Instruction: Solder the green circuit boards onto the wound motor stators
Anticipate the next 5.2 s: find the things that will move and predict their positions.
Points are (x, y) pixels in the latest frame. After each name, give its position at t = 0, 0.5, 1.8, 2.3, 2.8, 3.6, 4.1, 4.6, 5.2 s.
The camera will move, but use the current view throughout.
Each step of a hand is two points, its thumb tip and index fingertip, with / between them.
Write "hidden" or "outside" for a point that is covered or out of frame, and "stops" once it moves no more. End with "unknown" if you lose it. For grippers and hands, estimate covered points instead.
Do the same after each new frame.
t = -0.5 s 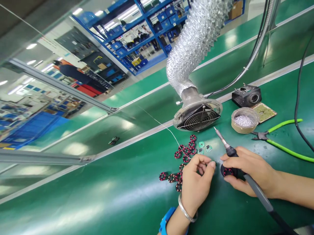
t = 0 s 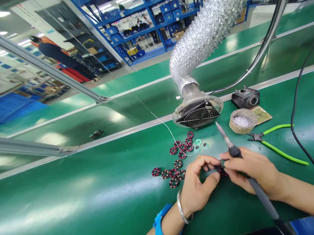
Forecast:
soldering iron: (251, 179) (240, 180) (242, 182) (256, 175) (259, 203) (257, 201) (268, 198) (242, 174) (242, 177)
round green circuit board: (222, 164) (223, 175) (222, 169) (224, 170) stops
left hand: (219, 173)/(220, 165) (212, 184)/(219, 189) (218, 176)/(219, 179) (216, 175)/(220, 178) (216, 175)/(220, 178) (217, 175)/(220, 178) (216, 175)/(219, 178) (218, 180)/(220, 178) (219, 174)/(221, 181)
right hand: (232, 168)/(224, 168) (231, 176)/(219, 174) (232, 176)/(219, 175) (243, 172)/(229, 162) (247, 195)/(237, 194) (247, 194)/(235, 192) (237, 201)/(231, 188) (229, 168)/(215, 167) (229, 170)/(217, 168)

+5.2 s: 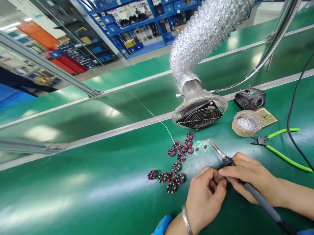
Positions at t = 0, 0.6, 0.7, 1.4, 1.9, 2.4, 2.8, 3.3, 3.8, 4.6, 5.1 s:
soldering iron: (248, 186) (247, 195) (251, 193) (270, 194) (270, 196) (279, 189) (267, 180) (251, 187) (248, 194) (265, 193) (270, 198)
left hand: (221, 180)/(223, 188) (219, 181)/(219, 187) (219, 181)/(220, 187) (219, 183)/(221, 188) (218, 182)/(220, 187) (218, 182)/(220, 187) (232, 187)/(224, 177) (221, 186)/(221, 185) (221, 182)/(218, 189) (217, 183)/(219, 189) (218, 181)/(220, 188)
right hand: (233, 177)/(220, 175) (235, 184)/(219, 183) (238, 182)/(221, 179) (253, 187)/(243, 193) (254, 189)/(247, 195) (263, 187)/(249, 183) (242, 169)/(234, 164) (234, 177)/(224, 176) (233, 184)/(222, 185) (246, 185)/(230, 171) (254, 195)/(243, 196)

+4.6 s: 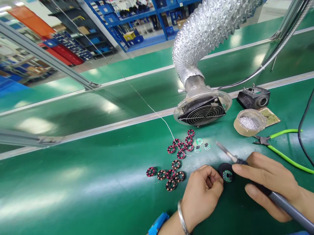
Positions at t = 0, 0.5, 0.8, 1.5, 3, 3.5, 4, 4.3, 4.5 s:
soldering iron: (270, 193) (275, 199) (276, 201) (280, 201) (297, 217) (279, 225) (276, 221) (283, 215) (290, 191)
solder wire: (167, 124) (167, 124) (167, 124) (167, 124) (162, 131) (172, 129) (172, 127) (169, 132) (169, 122)
left hand: (217, 182)/(219, 188) (218, 180)/(220, 186) (219, 180)/(221, 187) (218, 183)/(220, 188) (200, 169)/(203, 168) (213, 180)/(219, 176) (214, 180)/(220, 176) (212, 178)/(216, 174) (216, 181)/(219, 181)
right hand: (249, 184)/(233, 170) (258, 195)/(247, 196) (261, 197)/(249, 197) (264, 196)/(251, 197) (280, 210)/(263, 197) (261, 208)/(247, 205) (259, 205)/(247, 203) (267, 206)/(252, 198) (267, 177)/(262, 166)

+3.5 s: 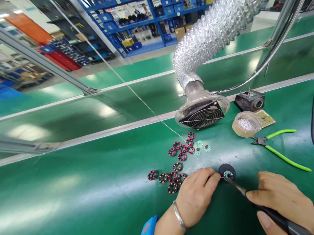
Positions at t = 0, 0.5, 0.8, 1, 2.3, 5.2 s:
soldering iron: (278, 218) (274, 215) (281, 209) (286, 186) (276, 202) (254, 185)
round green circuit board: (228, 176) (228, 176) (228, 176) (228, 176) (228, 176) (237, 179)
solder wire: (174, 131) (174, 130) (171, 135) (169, 125) stops
left hand: (214, 180)/(220, 177) (216, 180)/(221, 177) (213, 179)/(217, 174) (218, 182)/(220, 181) (217, 180)/(221, 187) unknown
right hand: (261, 203)/(248, 202) (258, 201)/(247, 200) (266, 201)/(252, 195) (265, 174)/(260, 164) (261, 197)/(248, 194) (238, 185)/(233, 175)

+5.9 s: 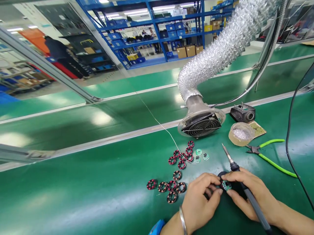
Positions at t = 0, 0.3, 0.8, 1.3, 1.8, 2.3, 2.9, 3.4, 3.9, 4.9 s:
soldering iron: (246, 191) (245, 190) (250, 189) (245, 190) (248, 191) (247, 189) (246, 187) (248, 194) (256, 183) (256, 192)
round green circuit board: (226, 185) (226, 184) (229, 212) stops
wound motor stator: (182, 187) (182, 187) (182, 187) (187, 190) (214, 185) (216, 190) (231, 185) (226, 185) (227, 183) (230, 185)
round green circuit board: (206, 157) (206, 157) (206, 157) (206, 157) (206, 157) (206, 157) (206, 157) (206, 157) (206, 157) (221, 174)
black round holder disc: (224, 179) (224, 178) (226, 182) (226, 184) (228, 181) (230, 181) (232, 183) (227, 180) (227, 181) (230, 183)
left hand: (218, 192)/(223, 188) (226, 192)/(230, 190) (234, 224)/(231, 213) (189, 194)/(192, 188) (207, 195)/(212, 178) (217, 198)/(218, 184) (220, 187)/(232, 185) (222, 188)/(225, 185) (223, 189)/(226, 188) (217, 174)/(218, 158)
right hand: (233, 189)/(226, 181) (233, 189)/(226, 180) (236, 188)/(229, 178) (232, 183)/(224, 181) (235, 182)/(227, 181) (237, 181)/(228, 180) (237, 182)/(230, 180) (234, 187)/(230, 187) (239, 183)/(237, 179) (236, 180)/(230, 178)

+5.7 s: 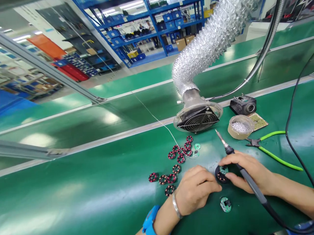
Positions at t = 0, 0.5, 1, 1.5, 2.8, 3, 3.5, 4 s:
soldering iron: (247, 176) (241, 187) (241, 182) (245, 189) (265, 195) (264, 195) (243, 183) (244, 189)
round green circuit board: (224, 170) (222, 177) (223, 176) hidden (222, 175) (222, 175) (221, 176) hidden
left hand: (212, 184)/(222, 189) (223, 183)/(223, 175) (217, 181)/(220, 182) (218, 179)/(219, 182) (216, 182)/(219, 183) (216, 182)/(219, 183) (215, 181)/(219, 184) (218, 181)/(218, 187)
right hand: (231, 172)/(223, 166) (228, 179)/(218, 176) (229, 179)/(220, 175) (230, 178)/(219, 180) (251, 193)/(241, 191) (250, 191)/(240, 191) (232, 175)/(220, 170) (230, 178)/(217, 176)

